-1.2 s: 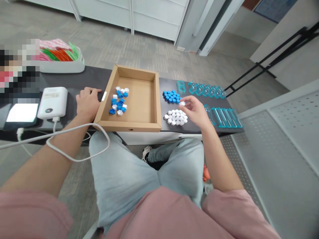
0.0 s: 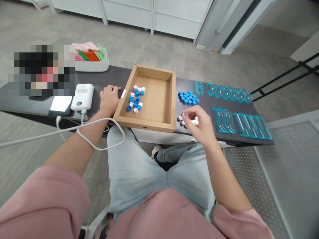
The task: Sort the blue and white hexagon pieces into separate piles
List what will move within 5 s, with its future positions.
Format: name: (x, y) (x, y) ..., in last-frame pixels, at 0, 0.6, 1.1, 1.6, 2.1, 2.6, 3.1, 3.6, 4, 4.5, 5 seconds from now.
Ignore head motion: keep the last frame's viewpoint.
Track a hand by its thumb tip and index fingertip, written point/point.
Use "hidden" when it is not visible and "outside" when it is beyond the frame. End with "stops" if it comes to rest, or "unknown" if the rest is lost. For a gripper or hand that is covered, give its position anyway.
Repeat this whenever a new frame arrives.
white hexagon piece: (141, 104) (141, 106) (140, 107) (203, 108) (215, 116) (205, 118) stops
white hexagon piece: (136, 110) (136, 110) (136, 110) (136, 110) (136, 110) (136, 110) (136, 110) (136, 110) (136, 111) (207, 109) (210, 121)
right hand: (182, 116)/(181, 114) (143, 107)/(139, 105) (141, 107)/(139, 108) (200, 111)/(201, 107) (211, 117)/(212, 116) (203, 118)/(206, 118) (207, 116)/(207, 115) (139, 112)/(135, 111) (136, 111)/(132, 111) (202, 111)/(201, 110) (208, 122)/(209, 122)

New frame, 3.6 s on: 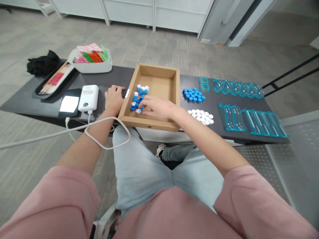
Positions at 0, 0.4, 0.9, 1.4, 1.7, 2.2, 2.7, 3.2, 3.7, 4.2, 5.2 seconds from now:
white hexagon piece: (139, 111) (140, 110) (214, 107) (217, 119) stops
blue hexagon piece: hidden hidden (141, 107) (141, 107) (141, 107) (141, 107) (148, 107) (204, 94) (204, 95) (204, 95) hidden
blue hexagon piece: (133, 109) (133, 109) (133, 109) (133, 109) (133, 109) (133, 109) (133, 109) (133, 109) (133, 109) (133, 109) (202, 92)
right hand: (143, 112)/(139, 111) (140, 110)/(136, 110) (208, 108)/(207, 108) (215, 119)/(216, 119) (219, 117)/(218, 117) (150, 109)/(148, 107) (147, 109)/(146, 106) (202, 92)/(207, 92) (206, 91)/(210, 92) (154, 103)/(153, 102) (199, 93)/(201, 92)

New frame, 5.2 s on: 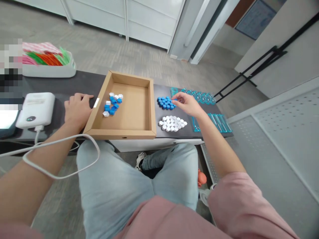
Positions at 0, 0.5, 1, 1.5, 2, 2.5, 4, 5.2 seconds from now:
blue hexagon piece: (173, 100) (178, 104) (178, 105) (177, 105) (177, 105) (177, 105) hidden hidden
blue hexagon piece: (114, 110) (114, 110) (114, 110) (118, 109) (165, 92) (178, 101) hidden hidden
right hand: (171, 102)/(172, 101) (178, 104)/(181, 104) (163, 101)/(165, 101) (119, 111)/(117, 109) (163, 96)/(163, 91) (177, 102)/(178, 101) (158, 109)/(162, 96) (172, 99)/(174, 94)

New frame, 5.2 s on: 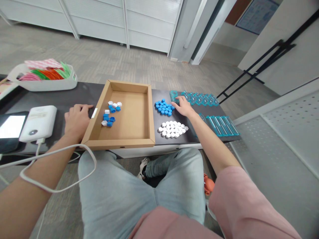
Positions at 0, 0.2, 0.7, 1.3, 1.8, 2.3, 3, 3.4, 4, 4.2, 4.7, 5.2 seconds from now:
blue hexagon piece: (112, 119) (112, 119) (112, 119) (112, 119) (112, 119) (110, 117) (171, 110) (175, 112) (177, 113) (177, 113) (177, 113) hidden
blue hexagon piece: hidden hidden hidden hidden hidden hidden (118, 125) (118, 125) (112, 123) (113, 124) (156, 109) (174, 114)
left hand: (93, 113)/(91, 107) (93, 112)/(91, 107) (94, 113)/(91, 107) (94, 113)/(91, 107) (74, 108)/(68, 98) (112, 120)/(111, 119) (173, 112)/(171, 111) (173, 113)/(172, 113) (107, 124)/(107, 118) (105, 127)/(108, 124) (150, 109)/(149, 106) (172, 116)/(173, 114)
right hand: (171, 103)/(174, 98) (171, 101)/(174, 94) (167, 95)/(171, 92) (174, 151)/(169, 149) (186, 148)/(184, 151) (184, 148)/(181, 152) (182, 146)/(180, 151) (180, 146)/(180, 151) (182, 147)/(182, 151) (183, 147)/(183, 151) (182, 147)/(181, 152) (180, 147)/(180, 151)

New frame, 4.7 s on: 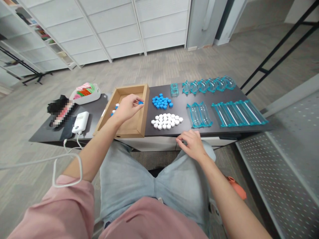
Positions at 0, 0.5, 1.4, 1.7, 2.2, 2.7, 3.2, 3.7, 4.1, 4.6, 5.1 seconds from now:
blue hexagon piece: (141, 103) (168, 106) (165, 107) stops
white hexagon piece: (112, 120) (112, 120) (112, 120) (112, 121) (114, 123) (128, 105) (152, 115) (153, 118) stops
blue hexagon piece: hidden hidden hidden hidden hidden hidden (111, 119) hidden hidden hidden (120, 116)
blue hexagon piece: hidden hidden hidden hidden hidden hidden (112, 115) hidden hidden hidden (125, 115)
left hand: (142, 105)/(142, 102) (169, 109)/(172, 106) (120, 105)/(121, 103) (114, 121)/(116, 119) (116, 124)/(116, 120) (129, 107)/(129, 106) (149, 116)/(152, 116) (136, 104)/(140, 100) (117, 118)/(115, 114) (116, 118)/(114, 115) (125, 118)/(125, 114)

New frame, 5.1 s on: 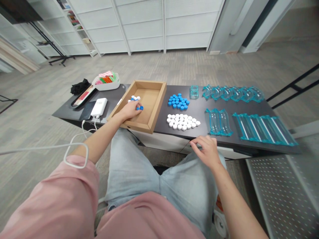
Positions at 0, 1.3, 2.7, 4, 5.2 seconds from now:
blue hexagon piece: (138, 108) (192, 103) (186, 101) hidden hidden
blue hexagon piece: (142, 108) (145, 106) (145, 104) (147, 104) (148, 105)
bunch of blue and white hexagon pieces: (135, 99) (135, 99) (135, 99) (135, 99) (144, 104)
left hand: (140, 111)/(141, 108) (188, 104)/(189, 104) (149, 107)/(146, 106) (148, 106)/(150, 101) (138, 93)/(141, 94)
right hand: (191, 142)/(191, 147) (189, 142)/(188, 147) (191, 103)/(191, 103) (152, 106)/(151, 103) (147, 108)/(149, 105)

